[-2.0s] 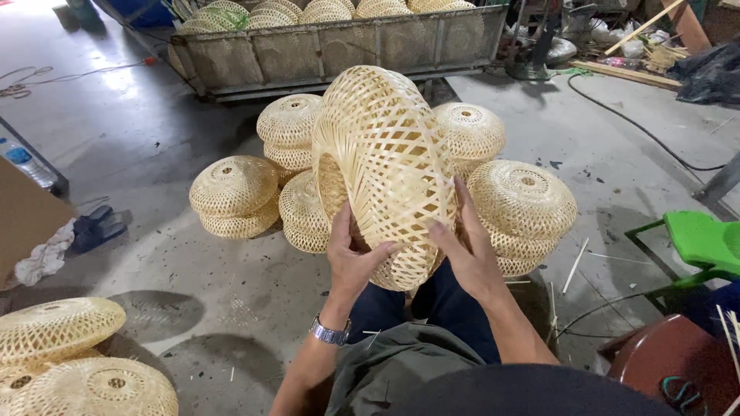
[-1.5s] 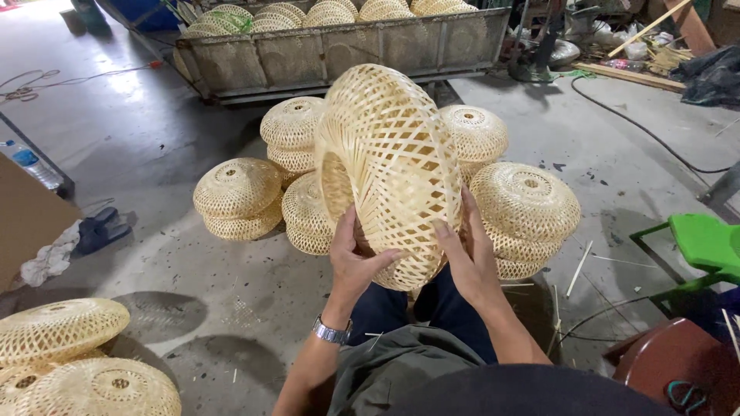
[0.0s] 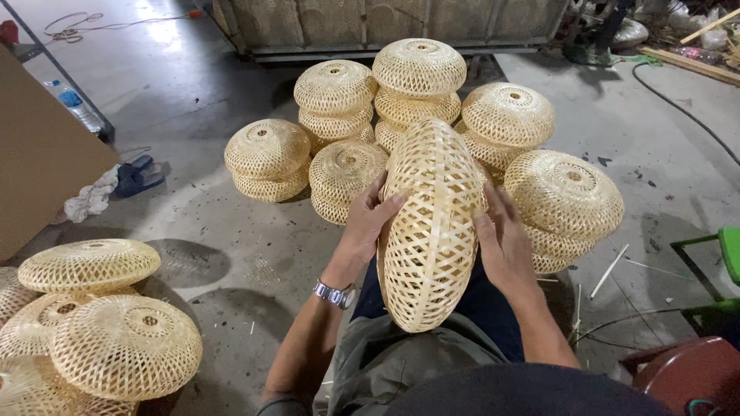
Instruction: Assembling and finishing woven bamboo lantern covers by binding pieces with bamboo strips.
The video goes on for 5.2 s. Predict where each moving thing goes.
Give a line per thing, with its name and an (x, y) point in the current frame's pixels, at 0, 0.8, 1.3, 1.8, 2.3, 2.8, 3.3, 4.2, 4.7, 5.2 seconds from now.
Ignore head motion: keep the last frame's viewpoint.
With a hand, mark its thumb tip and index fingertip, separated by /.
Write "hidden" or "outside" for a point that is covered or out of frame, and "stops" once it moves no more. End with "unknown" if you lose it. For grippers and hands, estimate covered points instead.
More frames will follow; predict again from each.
woven bamboo lantern cover: (430, 225) (424, 225) (423, 224) (414, 224) (411, 211) (415, 216) (409, 213) (417, 220) (417, 217) (411, 210)
left hand: (400, 195)/(390, 172) (398, 201)/(383, 176) (402, 219)/(375, 183) (378, 182)/(373, 168) (381, 207)/(367, 181) (379, 184)/(375, 173) (374, 178)/(371, 174) (381, 195)/(393, 190) (387, 210)/(388, 201) (376, 192)/(386, 195)
right hand: (478, 215)/(492, 188) (429, 239)/(437, 177) (435, 261)/(454, 176) (430, 259)/(434, 184) (432, 219)/(430, 166) (430, 230)/(425, 179) (417, 251)/(409, 200) (425, 253)/(423, 206) (426, 254)/(431, 205) (427, 259)/(456, 190)

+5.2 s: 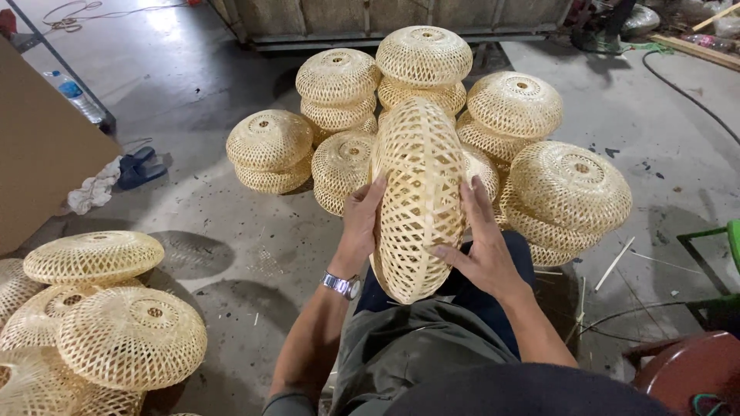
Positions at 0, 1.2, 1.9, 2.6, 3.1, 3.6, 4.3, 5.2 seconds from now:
woven bamboo lantern cover: (417, 200) (385, 170) (402, 203) (403, 209) (405, 212) (412, 204) (410, 206) (284, 235)
left hand: (381, 181)/(392, 185) (375, 174)/(377, 170) (357, 173)/(370, 174) (364, 175)/(374, 172) (356, 161)/(372, 157) (365, 192)/(381, 193) (366, 172)/(381, 176) (299, 200)/(288, 201)
right hand: (432, 250)/(464, 180) (456, 209)/(476, 166) (443, 226)/(454, 179) (452, 220)/(455, 184) (436, 243)/(456, 188) (458, 213)/(465, 179) (431, 247)/(453, 193) (451, 257)/(456, 243)

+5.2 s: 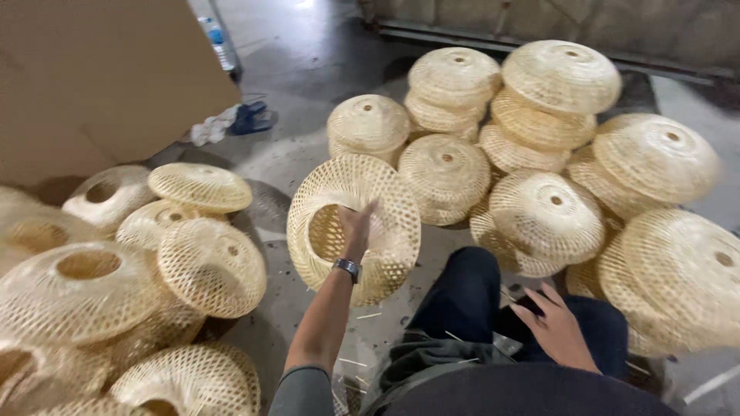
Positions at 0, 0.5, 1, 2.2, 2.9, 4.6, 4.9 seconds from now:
woven bamboo lantern cover: (354, 229) (190, 206) (211, 197) stops
left hand: (376, 199)/(365, 196) (222, 187)/(211, 192) (323, 220)/(331, 207) (456, 262)/(460, 252) unknown
right hand: (520, 308)/(528, 294) (565, 309)/(551, 292) (553, 317)/(562, 297) outside outside unknown

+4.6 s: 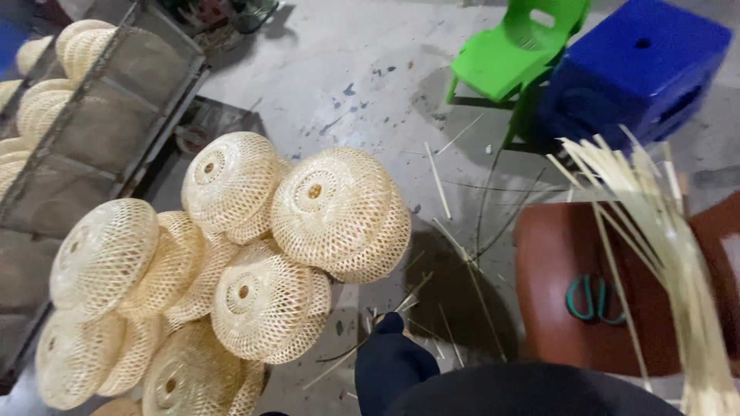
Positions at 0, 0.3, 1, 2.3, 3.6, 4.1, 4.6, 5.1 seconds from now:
woven bamboo lantern cover: (333, 205) (333, 205) (333, 205) (356, 223) outside outside outside outside
wooden-handled knife: hidden hidden (572, 277) hidden (611, 366) stops

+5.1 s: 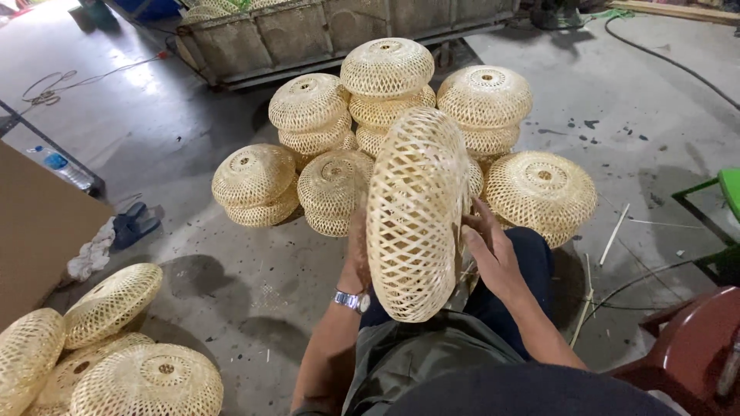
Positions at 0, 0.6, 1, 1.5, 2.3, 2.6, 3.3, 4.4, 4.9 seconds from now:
woven bamboo lantern cover: (417, 214) (420, 215) (420, 209) (415, 202) (411, 224) (409, 218) (411, 197) (388, 240) (391, 241)
left hand: (361, 200)/(397, 191) (375, 206)/(390, 196) (382, 227)/(380, 199) (381, 235)/(377, 201) (347, 215)/(386, 207) (348, 211)/(382, 202) (395, 267)/(365, 204) (346, 218)/(367, 200) (356, 232)/(368, 201)
right hand: (468, 231)/(476, 200) (464, 223)/(465, 199) (449, 226)/(463, 185) (453, 250)/(461, 193) (433, 248)/(461, 204) (432, 249)/(461, 202) (455, 263)/(455, 201) (427, 324)/(445, 239) (432, 324)/(452, 257)

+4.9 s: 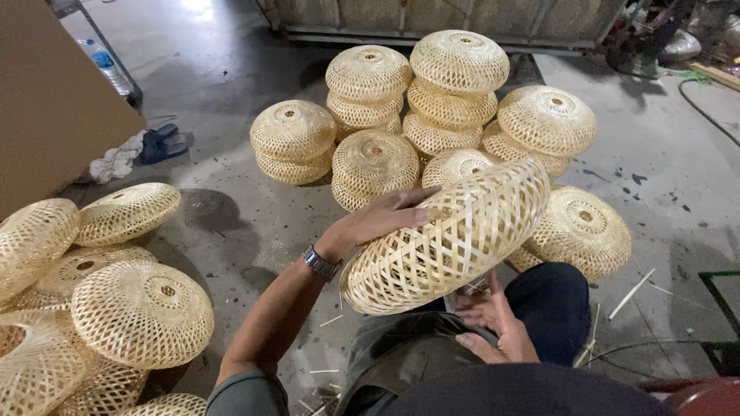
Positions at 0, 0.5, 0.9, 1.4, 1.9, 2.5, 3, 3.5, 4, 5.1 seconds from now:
woven bamboo lantern cover: (446, 236) (465, 280) (464, 282) (469, 284) (474, 282) (475, 263) (480, 270) (462, 258) stops
left hand: (427, 216)/(434, 190) (445, 239)/(467, 222) (418, 276)/(430, 224) (430, 306)/(432, 244) (438, 286)/(452, 232) (444, 234)/(443, 192) (456, 235)/(440, 191) (434, 221)/(423, 179) (435, 221)/(423, 180) (458, 223)/(442, 187)
right hand: (461, 329)/(497, 270) (510, 322)/(544, 292) (477, 320)/(514, 262) (466, 327)/(503, 272) (472, 319)/(508, 270) (469, 289)/(517, 241) (637, 341)/(680, 335) outside outside unknown

